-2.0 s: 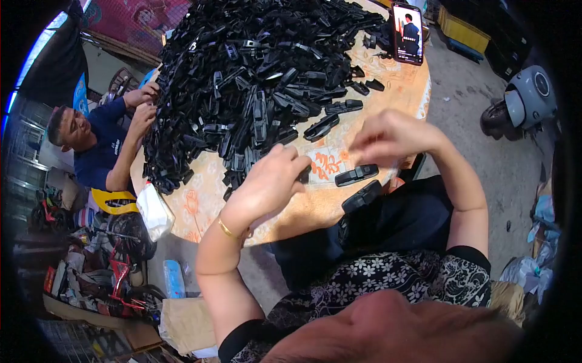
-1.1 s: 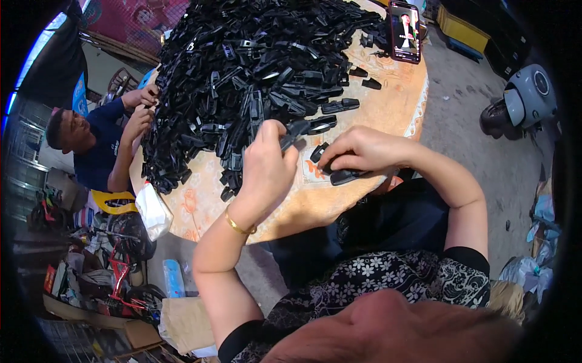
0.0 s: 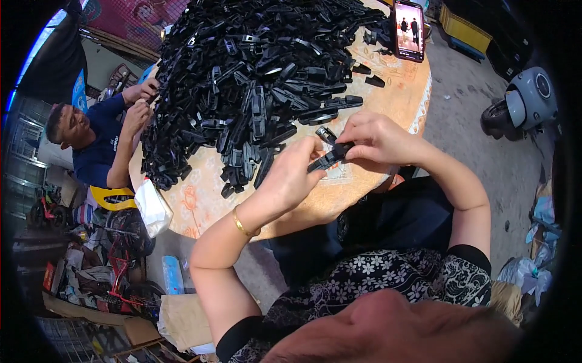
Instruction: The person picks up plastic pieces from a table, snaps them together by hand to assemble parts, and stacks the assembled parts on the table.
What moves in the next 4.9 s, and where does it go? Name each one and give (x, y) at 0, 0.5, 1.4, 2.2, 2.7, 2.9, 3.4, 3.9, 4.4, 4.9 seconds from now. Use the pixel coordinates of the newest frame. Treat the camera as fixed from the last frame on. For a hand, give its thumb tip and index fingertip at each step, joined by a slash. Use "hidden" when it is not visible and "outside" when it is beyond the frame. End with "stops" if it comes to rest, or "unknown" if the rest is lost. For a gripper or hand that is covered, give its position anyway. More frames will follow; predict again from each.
long black plastic buckle: (323, 162) (333, 169) (334, 164) (345, 183) (345, 183) (345, 183) (345, 183) (345, 183) hidden hidden
small black plastic cap: (343, 149) (354, 140) (353, 157) hidden hidden hidden hidden hidden hidden hidden
small black cap with metal clip: (326, 135) (326, 135) (326, 135) (328, 137) (353, 140) (344, 137) (346, 140) (338, 155) hidden hidden
long black plastic buckle: hidden hidden hidden (296, 131) (319, 150) (317, 150) (326, 164) (328, 158) (351, 168) (351, 168)
long black plastic buckle: hidden hidden hidden hidden hidden hidden hidden hidden (278, 165) (333, 137)
small black plastic cap: (375, 81) (375, 81) (375, 81) (375, 81) (375, 81) (375, 81) (375, 81) (375, 81) (370, 81) (360, 103)
left hand: (324, 171)/(318, 153) (330, 173)/(336, 159) (328, 176)/(323, 166) (291, 140)/(289, 132) (315, 138)/(315, 135) (311, 152)/(308, 141) (319, 160)/(325, 146) (329, 165)/(321, 156) (284, 191)/(276, 176) (330, 164)/(332, 157)
right hand: (349, 157)/(343, 144) (359, 153)/(354, 141) (365, 165)/(359, 153) (334, 142)/(329, 133) (357, 149)/(351, 134) (352, 146)/(347, 130) (353, 150)/(346, 133) (347, 161)/(340, 148) (366, 110)/(364, 100) (365, 98)/(360, 91)

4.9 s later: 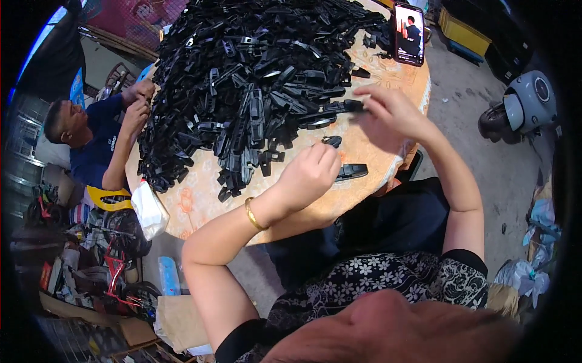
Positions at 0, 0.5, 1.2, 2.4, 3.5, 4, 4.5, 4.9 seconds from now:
long black plastic buckle: (331, 142) (328, 155) (338, 173) (345, 193) stops
small black plastic cap: (358, 107) (347, 139) hidden hidden hidden hidden hidden hidden
long black plastic buckle: (318, 120) (318, 120) (318, 120) (311, 144) (324, 148) (323, 158) (340, 173) (336, 179)
long black plastic buckle: (344, 106) (344, 106) (344, 106) (344, 106) (344, 106) (344, 106) (342, 108) (320, 143)
left hand: (327, 168)/(330, 161) (319, 167)/(313, 154) (330, 184)/(322, 172) (306, 147)/(305, 139) (318, 159)/(325, 142) (322, 168)/(315, 157) (329, 181)/(325, 171) (332, 161)/(329, 138)
right hand: (364, 102)/(358, 95) (356, 148)/(348, 133) (335, 154)/(330, 142) (329, 155)/(333, 147) (350, 162)/(344, 147) (353, 157)/(346, 145) (351, 117)/(349, 106) (346, 132)/(345, 126)

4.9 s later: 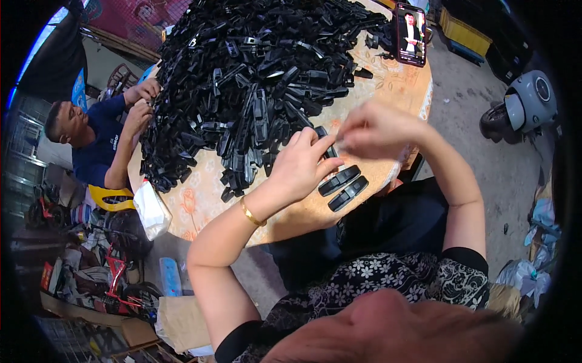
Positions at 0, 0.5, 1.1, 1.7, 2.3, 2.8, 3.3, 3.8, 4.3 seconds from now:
long black plastic buckle: (326, 143) (332, 150) (334, 152) (332, 152) (379, 165) stops
small black plastic cap: (363, 74) (360, 84) (353, 123) (345, 146) hidden hidden hidden hidden hidden
small black plastic cap: hidden (355, 100) (355, 100) (355, 100) (350, 106) (343, 148) (356, 153) (342, 153) (336, 158)
long black plastic buckle: hidden (303, 119) (303, 119) (303, 119) (304, 120) (326, 150) (325, 160) (321, 159) (327, 162)
left hand: (336, 162)/(333, 138) (326, 160)/(326, 149) (325, 159)/(324, 145) (327, 159)/(323, 150) (315, 138)/(311, 114) (325, 174)/(334, 157) (328, 167)/(326, 146) (315, 168)/(310, 158) (324, 172)/(318, 162)
right hand: (350, 133)/(349, 127) (365, 89)/(369, 86) (360, 131)/(356, 117) (354, 153)/(351, 141) (360, 109)/(348, 96) (355, 120)/(349, 113) (363, 161)/(355, 150) (350, 159)/(343, 144) (345, 165)/(337, 152)

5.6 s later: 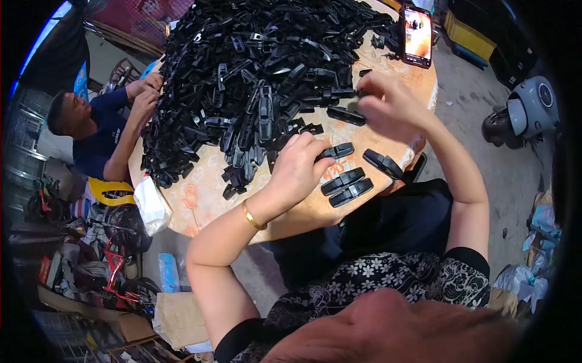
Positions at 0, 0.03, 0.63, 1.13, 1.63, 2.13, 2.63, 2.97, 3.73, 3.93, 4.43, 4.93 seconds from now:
long black plastic buckle: (335, 152) (337, 151) (337, 153) (333, 154) (344, 169) (347, 182) stops
small black plastic cap: (361, 93) (357, 104) (349, 133) (350, 145) hidden hidden hidden hidden hidden hidden hidden hidden
long black plastic buckle: (346, 115) (346, 115) (346, 115) (346, 115) (346, 115) (342, 149) (339, 148) (325, 152) (338, 172) stops
small black plastic cap: (366, 73) (366, 73) (366, 73) (366, 73) (366, 73) (366, 73) (350, 109) (341, 147) hidden hidden hidden hidden
small black cap with metal clip: hidden hidden hidden hidden hidden hidden (313, 128) (313, 128) (313, 128) (311, 125) (347, 121) (359, 116)
left hand: (330, 160)/(329, 147) (330, 160)/(329, 147) (331, 164)/(329, 150) (328, 163)/(321, 154) (333, 181)/(327, 167) (334, 156)/(334, 138) (330, 168)/(330, 158) (324, 159)/(316, 148) (330, 163)/(316, 155) (282, 119)/(263, 106) (319, 154)/(329, 139) (327, 147)/(317, 141)
right hand: (366, 100)/(362, 87) (362, 111)/(358, 97) (354, 144)/(347, 128) (361, 151)/(354, 138) (353, 135)/(354, 124) (359, 107)/(361, 103) (353, 116)/(342, 101) (352, 152)/(343, 144) (343, 162)/(343, 151) (316, 128)/(315, 119) (348, 133)/(336, 119) (361, 126)/(358, 112)

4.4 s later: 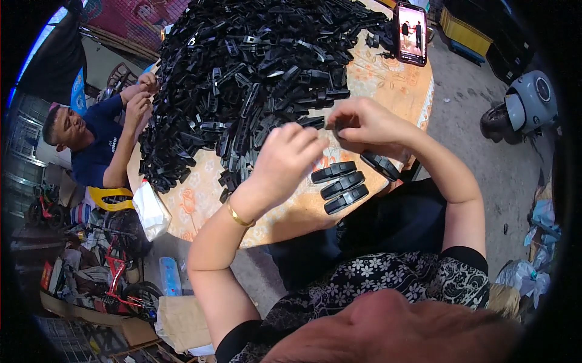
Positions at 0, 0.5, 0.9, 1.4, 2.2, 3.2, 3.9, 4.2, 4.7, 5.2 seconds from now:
long black plastic buckle: hidden (328, 148) (323, 154) (326, 153) (315, 153) (341, 191) stops
small black cap with metal clip: (340, 123) (352, 117) (342, 146) (338, 147) hidden hidden hidden hidden hidden hidden
long black plastic buckle: hidden hidden hidden hidden hidden (312, 160) (315, 155) (320, 156) (334, 176) (334, 176)
small black plastic cap: hidden hidden hidden hidden hidden (350, 121) (334, 144) (329, 150) hidden hidden
left hand: (313, 157)/(323, 142) (321, 149)/(311, 144) (315, 160)/(309, 156) (318, 158)/(311, 154) (320, 156)/(312, 149) (306, 148)/(315, 136) (311, 160)/(305, 151) (318, 161)/(312, 153) (303, 136)/(298, 122) (253, 132)/(243, 121)
right hand: (342, 134)/(330, 121) (354, 127)/(351, 113) (351, 153)/(341, 138) (348, 153)/(340, 141) (334, 144)/(331, 137) (354, 126)/(338, 114) (346, 151)/(338, 138) (334, 158)/(328, 148) (326, 99)/(317, 94) (341, 145)/(334, 133)

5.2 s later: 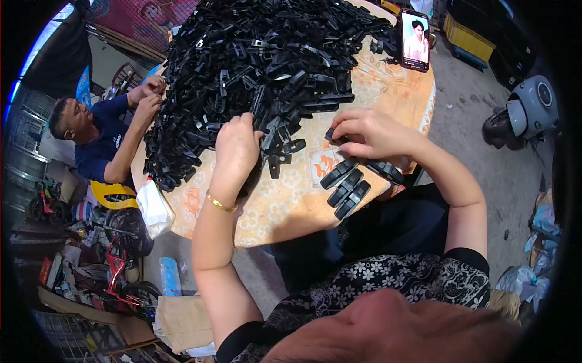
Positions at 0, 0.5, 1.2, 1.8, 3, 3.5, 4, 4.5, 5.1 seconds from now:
long black plastic buckle: hidden (326, 157) (323, 155) (330, 163) (337, 171) stops
small black plastic cap: (334, 136) (343, 134) (335, 149) hidden hidden hidden hidden hidden hidden
long black plastic buckle: hidden hidden hidden hidden (328, 153) (331, 148) (327, 145) (327, 146) (333, 173)
small black plastic cap: hidden hidden hidden hidden (342, 123) (352, 140) (344, 142) (344, 139) hidden
left hand: (259, 134)/(249, 123) (320, 150)/(322, 148) (319, 163)/(316, 154) (326, 173)/(318, 164) (316, 168)/(326, 151) (328, 155)/(338, 140) (328, 152)/(324, 139) (318, 157)/(312, 148) (283, 145)/(268, 136)
right hand: (345, 148)/(338, 137) (349, 137)/(344, 126) (346, 156)/(336, 142) (344, 166)/(341, 157) (345, 129)/(343, 118) (361, 144)/(358, 135) (354, 147)/(348, 136) (356, 144)/(348, 133) (320, 153)/(316, 148)

